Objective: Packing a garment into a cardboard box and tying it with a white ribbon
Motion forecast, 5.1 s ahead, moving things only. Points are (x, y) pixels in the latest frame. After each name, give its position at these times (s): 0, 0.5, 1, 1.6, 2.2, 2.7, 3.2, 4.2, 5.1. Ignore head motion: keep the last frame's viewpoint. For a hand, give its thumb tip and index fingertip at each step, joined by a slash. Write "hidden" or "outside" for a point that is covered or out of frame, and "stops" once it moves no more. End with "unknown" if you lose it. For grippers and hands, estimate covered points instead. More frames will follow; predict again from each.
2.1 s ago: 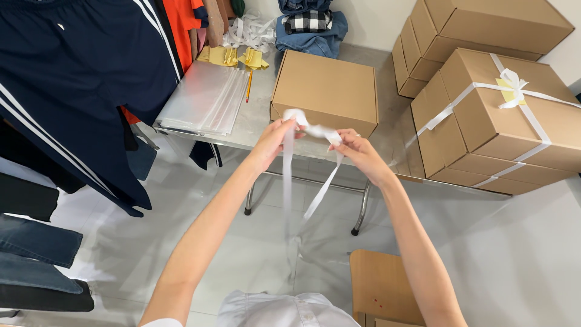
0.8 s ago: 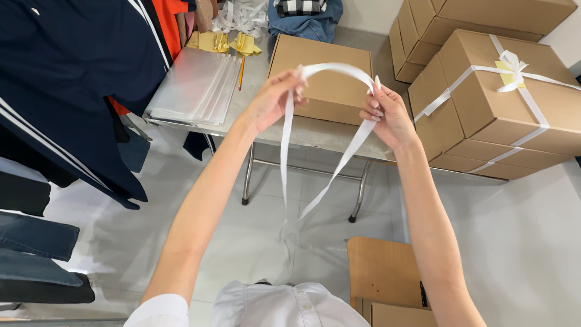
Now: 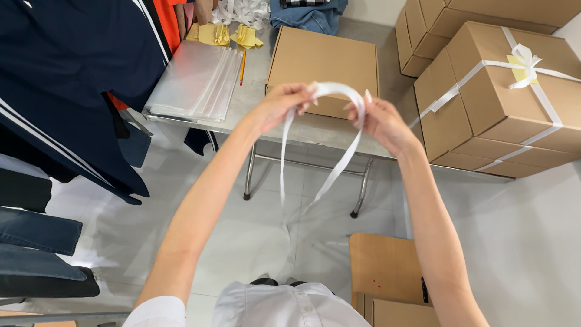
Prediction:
white ribbon: (336, 88) (324, 129) (317, 113) (333, 48) (326, 72) (324, 72) (323, 88) (269, 79) (334, 60)
flat cardboard box: (324, 69) (324, 69) (324, 69) (324, 69) (324, 69) (324, 69) (323, 87) (336, 53) (339, 13)
left hand: (314, 89)/(316, 99) (304, 125)/(302, 134) (254, 98)/(252, 104) (270, 35)/(269, 38) (278, 58)/(272, 62) (276, 57)/(274, 62) (268, 81)/(266, 86) (268, 66)/(272, 67) (336, 50)/(334, 52)
right hand: (362, 96)/(349, 107) (347, 130)/(348, 138) (383, 128)/(379, 129) (398, 59)/(395, 59) (379, 80)/(380, 83) (377, 84)/(377, 88) (372, 106)/(371, 105) (382, 78)/(378, 76) (339, 53)/(341, 56)

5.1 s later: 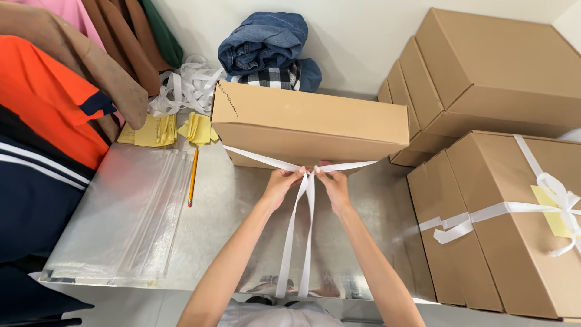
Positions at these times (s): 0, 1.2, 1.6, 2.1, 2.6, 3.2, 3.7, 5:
white ribbon: (308, 175) (303, 173) (305, 172) (302, 169) (304, 167) (306, 162) stops
left hand: (309, 167)/(308, 165) (306, 167)/(309, 170) (307, 163)/(306, 172) (309, 161)/(306, 170) (307, 161)/(304, 166) (312, 173)/(308, 165) (311, 168)/(306, 162) (293, 158)/(293, 160)
right hand: (315, 167)/(317, 164) (307, 162)/(309, 166) (308, 164)/(309, 167) (300, 182)/(311, 170) (314, 172)/(307, 168) (315, 159)/(311, 161) (316, 159)/(313, 161) (313, 166)/(313, 164)

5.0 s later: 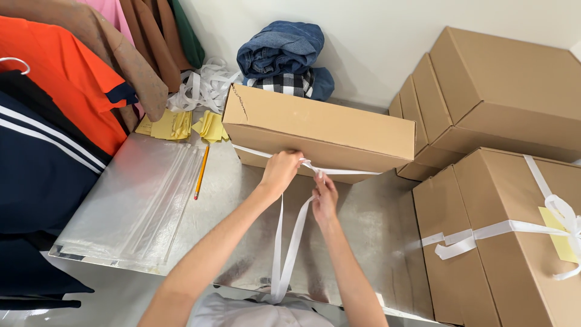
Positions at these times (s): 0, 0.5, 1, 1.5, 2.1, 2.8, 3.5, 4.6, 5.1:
white ribbon: (310, 167) (311, 163) (308, 163) (311, 152) (314, 144) (313, 152) (312, 154) (314, 152) (303, 155)
flat cardboard box: (317, 134) (317, 134) (321, 127) (321, 127) (319, 125) (322, 126) (320, 124) (321, 123) (308, 124)
left hand: (298, 163)/(299, 165) (295, 156)/(301, 153) (313, 144)/(312, 149) (319, 128)/(321, 125) (324, 117)/(322, 112) (315, 111)/(315, 112) (338, 77)/(338, 81) (342, 128)/(342, 81) (323, 129)/(326, 80)
right hand: (318, 173)/(319, 171) (318, 172)/(319, 174) (306, 167)/(306, 168) (302, 168)/(301, 168) (304, 167)/(303, 166) (303, 171)/(299, 171) (301, 180)/(300, 180) stops

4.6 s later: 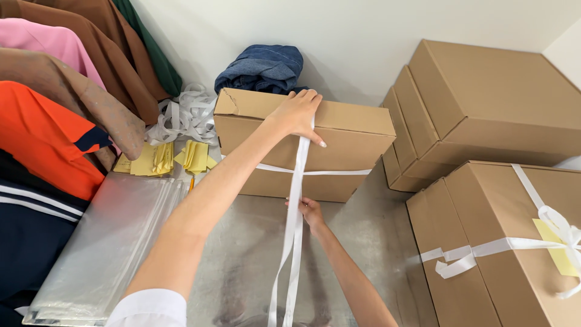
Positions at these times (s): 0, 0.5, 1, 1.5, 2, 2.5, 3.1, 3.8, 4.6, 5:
white ribbon: (300, 173) (289, 178) (238, 187) (234, 209) (201, 216) (292, 199) (300, 205) (296, 228) (297, 213) (290, 208)
flat cardboard box: (303, 145) (290, 146) (252, 152) (244, 183) (245, 223) (280, 216) (288, 203) stops
left hand: (324, 148)/(320, 100) (305, 153)/(303, 103) (195, 193)/(187, 116) (159, 225)/(152, 149) (209, 267)/(209, 203) (284, 261)/(292, 228) (298, 257)/(310, 241) (283, 217)/(301, 234) (301, 228)/(304, 229) (296, 224)/(299, 228)
right hand: (294, 199)/(291, 198) (292, 202)/(291, 200) (299, 191)/(299, 187) (320, 146)/(314, 144) (304, 123)/(303, 121) (296, 139)/(289, 132) (290, 230)/(310, 227) (289, 235)/(290, 236) (306, 159)/(305, 161) (284, 149)/(288, 146)

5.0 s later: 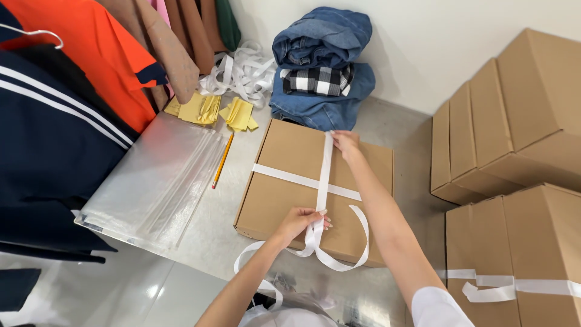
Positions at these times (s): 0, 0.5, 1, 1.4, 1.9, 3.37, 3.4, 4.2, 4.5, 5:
white ribbon: (321, 195) (322, 197) (335, 197) (338, 197) (338, 187) (338, 193) (339, 193) (337, 194) (332, 188) (329, 184)
left hand: (325, 215)/(328, 219) (329, 212)/(330, 217) (333, 190)/(340, 211) (343, 178)/(345, 181) (344, 164)/(343, 166) (334, 190)/(333, 184) (334, 190)/(333, 184) (341, 177)/(340, 177) (342, 175)/(340, 174) (337, 178)/(336, 179)
right hand: (328, 132)/(332, 129) (333, 139)/(338, 136) (331, 180)/(331, 177) (347, 175)/(347, 173) (339, 182)/(340, 181) (337, 183)/(339, 181) (337, 183)/(339, 181) (331, 187)/(332, 183) (343, 177)/(345, 176) (328, 164)/(332, 163)

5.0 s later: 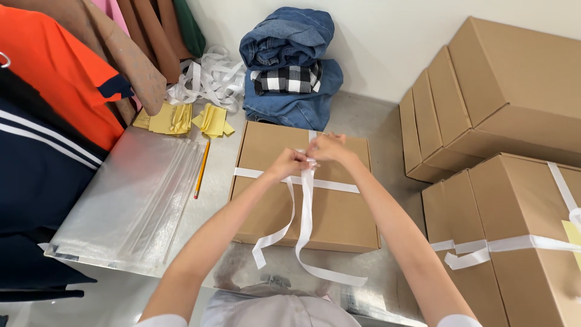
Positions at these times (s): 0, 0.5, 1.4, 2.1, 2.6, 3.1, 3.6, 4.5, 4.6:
right hand: (306, 154)/(309, 153) (304, 161)/(312, 146) (359, 173)/(358, 172) (314, 165)/(314, 153) (316, 177)/(316, 175) (297, 185)/(295, 178) (292, 178)/(294, 177) (331, 176)/(329, 161) (318, 173)/(312, 158)

